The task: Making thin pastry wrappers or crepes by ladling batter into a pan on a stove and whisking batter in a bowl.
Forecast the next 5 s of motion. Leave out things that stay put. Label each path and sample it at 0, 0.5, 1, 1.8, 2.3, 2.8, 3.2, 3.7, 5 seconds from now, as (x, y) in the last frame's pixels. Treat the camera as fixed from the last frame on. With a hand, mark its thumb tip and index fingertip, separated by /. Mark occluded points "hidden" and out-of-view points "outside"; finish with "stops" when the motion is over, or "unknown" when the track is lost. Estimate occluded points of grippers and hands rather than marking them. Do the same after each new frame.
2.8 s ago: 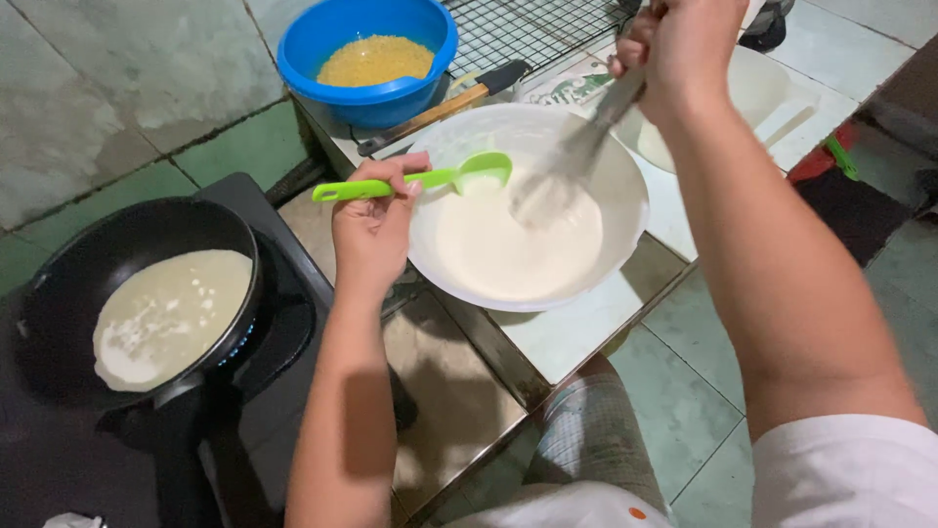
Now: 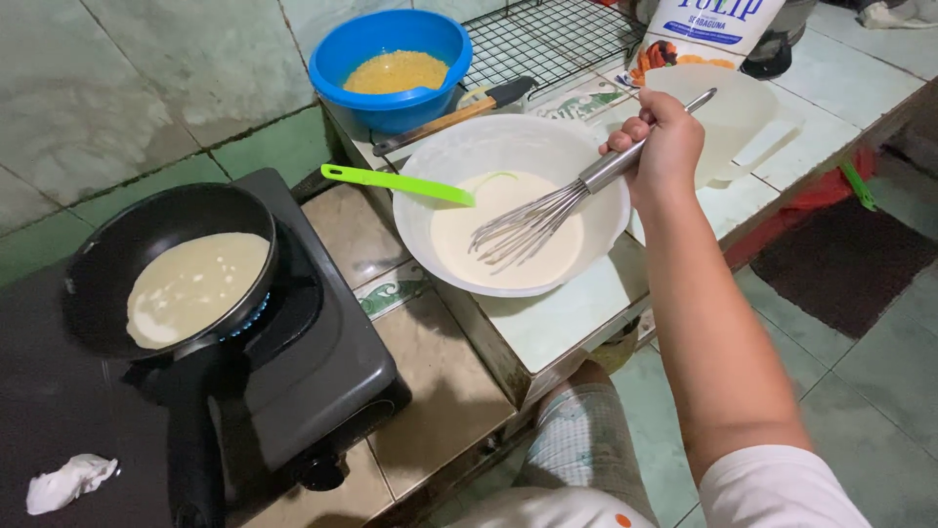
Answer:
metal balloon whisk: (586, 182) (592, 172) (608, 149) (610, 147) (608, 132) (559, 136) (560, 135) (557, 154) (585, 150)
green plastic ladle: (418, 186) (418, 186) (433, 155) (460, 165) (459, 157) (456, 159) (456, 159) (458, 161) (449, 153)
white mixing bowl of batter: (511, 205) (511, 205) (511, 205) (511, 205) (511, 205) (511, 205) (511, 205) (522, 187) (525, 188)
right hand: (648, 90)/(653, 117) (692, 47)/(673, 87) (747, 11)/(714, 71) outside/(672, 32) outside/(671, 26) outside/(641, 32) outside/(638, 32) outside/(632, 36) outside/(634, 28)

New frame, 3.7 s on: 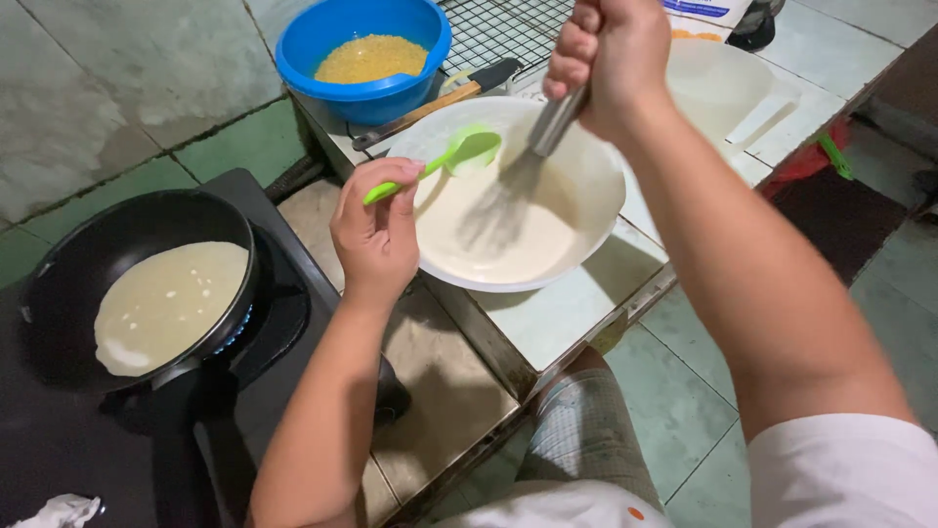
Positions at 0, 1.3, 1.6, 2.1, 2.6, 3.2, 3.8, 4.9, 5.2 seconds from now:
metal balloon whisk: (538, 148) (566, 142) (527, 143) (559, 141) (567, 111) (513, 143) (553, 108) (572, 123) (529, 146)
green plastic ladle: (434, 164) (424, 156) (423, 156) (419, 155) (415, 154) (414, 153) (408, 153) (400, 152) (392, 150)
white mixing bowl of batter: (504, 194) (504, 193) (502, 192) (501, 194) (497, 190) (491, 182) (496, 185) (490, 184) (474, 181)
left hand: (411, 184)/(406, 173) (388, 177)/(378, 162) (383, 177)/(373, 162) (380, 177)/(371, 164) (377, 175)/(368, 162) (383, 176)/(374, 163) (375, 173)/(366, 161) (364, 173)/(354, 161) (357, 173)/(348, 160)
right hand: outside/(609, 20) outside/(611, 11) outside/(603, 18) outside/(604, 11) outside/(604, 5) outside/(582, 22) outside/(603, 4) outside/(616, 4) outside/(599, 26)

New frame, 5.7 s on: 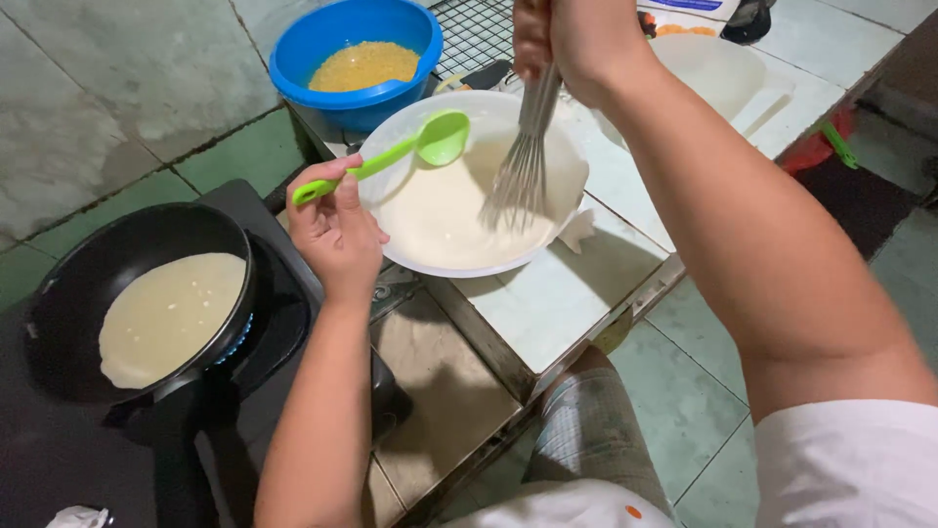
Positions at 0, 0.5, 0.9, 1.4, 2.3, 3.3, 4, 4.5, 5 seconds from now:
metal balloon whisk: (532, 129) (537, 110) (508, 114) (512, 114) (538, 129) (564, 141) (553, 148) (537, 151) (505, 160)
green plastic ladle: (385, 160) (378, 157) (385, 157) (387, 158) (389, 167) (346, 169) (404, 185) (401, 178) (399, 179)
left hand: (348, 181)/(338, 172) (340, 179)/(328, 168) (348, 179)/(337, 168) (356, 182)/(348, 169) (360, 183)/(354, 168) (281, 178)/(265, 170) (382, 204)/(371, 202) (381, 195)/(373, 187) (371, 197)/(361, 185)
right hand: outside/(549, 17) outside/(585, 1) outside/(527, 32) outside/(552, 20) outside/(608, 24) (659, 2)/(654, 54) (638, 20)/(641, 70) (660, 78)/(649, 116) (566, 149)/(560, 185)

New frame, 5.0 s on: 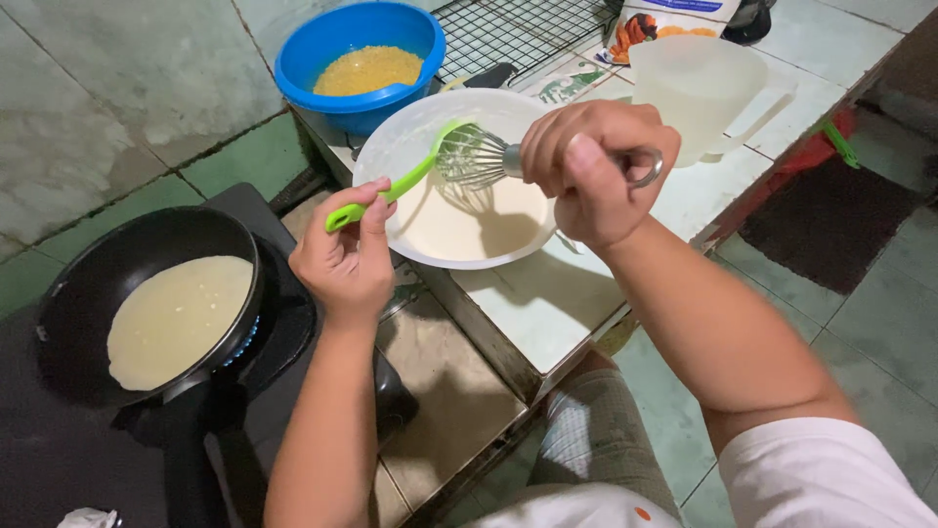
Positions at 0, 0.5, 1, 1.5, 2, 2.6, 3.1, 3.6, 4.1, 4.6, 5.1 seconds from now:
metal balloon whisk: (513, 160) (551, 137) (567, 143) (558, 126) (557, 138) (588, 117) (593, 122) (538, 152) (553, 121) (529, 117) (501, 119)
green plastic ladle: (406, 180) (405, 180) (387, 166) (406, 174) (411, 171) (431, 183) (407, 173) (409, 174) (396, 163) (394, 161) (389, 159)
left hand: (379, 198)/(369, 187) (370, 202)/(363, 192) (335, 198)/(320, 189) (379, 205)/(367, 199) (380, 212)/(368, 209) (409, 219)/(398, 220) (378, 211)/(366, 213) (379, 203)/(366, 194) (375, 199)/(363, 189) (369, 197)/(355, 187) (366, 199)/(351, 187)
right hand: (573, 148)/(567, 184) (696, 45)/(669, 89) (711, 40)/(684, 79) (710, 47)/(679, 77) (703, 32)/(671, 79) outside/(719, 45) (765, 2)/(721, 50) outside/(604, 43) outside/(588, 11) outside/(543, 24) outside/(506, 28)

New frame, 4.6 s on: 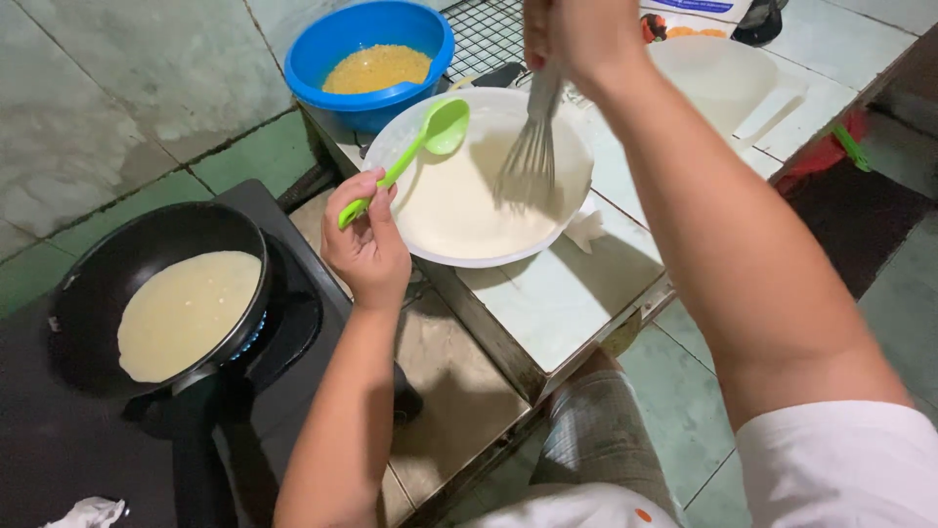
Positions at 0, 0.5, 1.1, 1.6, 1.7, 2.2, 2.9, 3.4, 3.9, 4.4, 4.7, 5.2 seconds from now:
metal balloon whisk: (541, 114) (513, 116) (496, 111) (504, 114) (498, 136) (511, 170) (508, 119) (513, 108) (505, 116) (494, 142) (501, 109) (487, 142)
white mixing bowl of batter: (478, 177) (467, 169) (487, 176) (492, 173) (489, 176) (486, 174) (482, 171) (471, 167) (476, 174) (464, 174) (482, 180) (455, 170)
left hand: (381, 193)/(367, 182) (377, 194)/(363, 182) (384, 194)/(372, 183) (392, 191)/(381, 183) (390, 192)/(379, 182) (391, 190)/(382, 180) (393, 186)/(381, 172) (375, 188)/(358, 175) (363, 186)/(347, 176) (364, 186)/(347, 176) (363, 185)/(349, 176) (373, 188)/(359, 177)
right hand: outside/(557, 21) outside/(520, 25) (473, 14)/(493, 49) outside/(537, 31) outside/(553, 25) (551, 36)/(590, 80) (543, 10)/(545, 53) outside/(577, 13) outside/(575, 22) outside/(558, 25) outside/(550, 20) outside/(557, 31)

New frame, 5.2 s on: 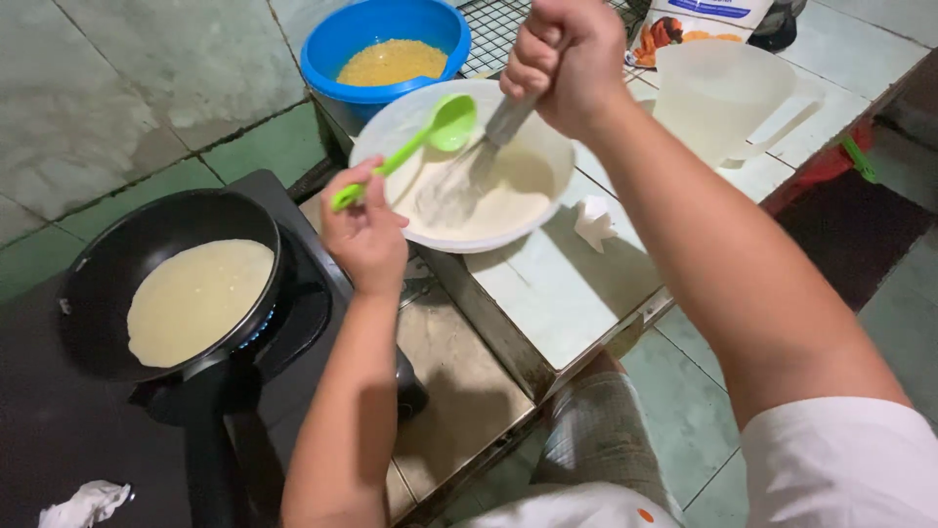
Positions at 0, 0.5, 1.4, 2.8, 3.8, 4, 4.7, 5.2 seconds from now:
metal balloon whisk: (494, 139) (522, 139) (545, 195) (546, 187) (565, 152) (594, 176) (600, 184) (615, 224)
green plastic ladle: (405, 151) (396, 146) (391, 175) (389, 177) (388, 176) (387, 177) (386, 188) (390, 188)
white mixing bowl of batter: (462, 166) (471, 166) (473, 169) (468, 169) (472, 168) (473, 172) stops
left hand: (379, 181)/(366, 170) (368, 174)/(355, 163) (390, 183)/(389, 179) (384, 184)/(370, 193) (383, 182)/(367, 192) (382, 183)/(365, 193) (387, 186)/(371, 195) (389, 187)/(375, 194)
right hand: outside/(567, 30) outside/(599, 32) (612, 223)/(586, 179) (611, 183)/(584, 161) (632, 152)/(600, 143) (621, 178)/(593, 161) (642, 230)/(621, 178) (639, 272)/(659, 229)

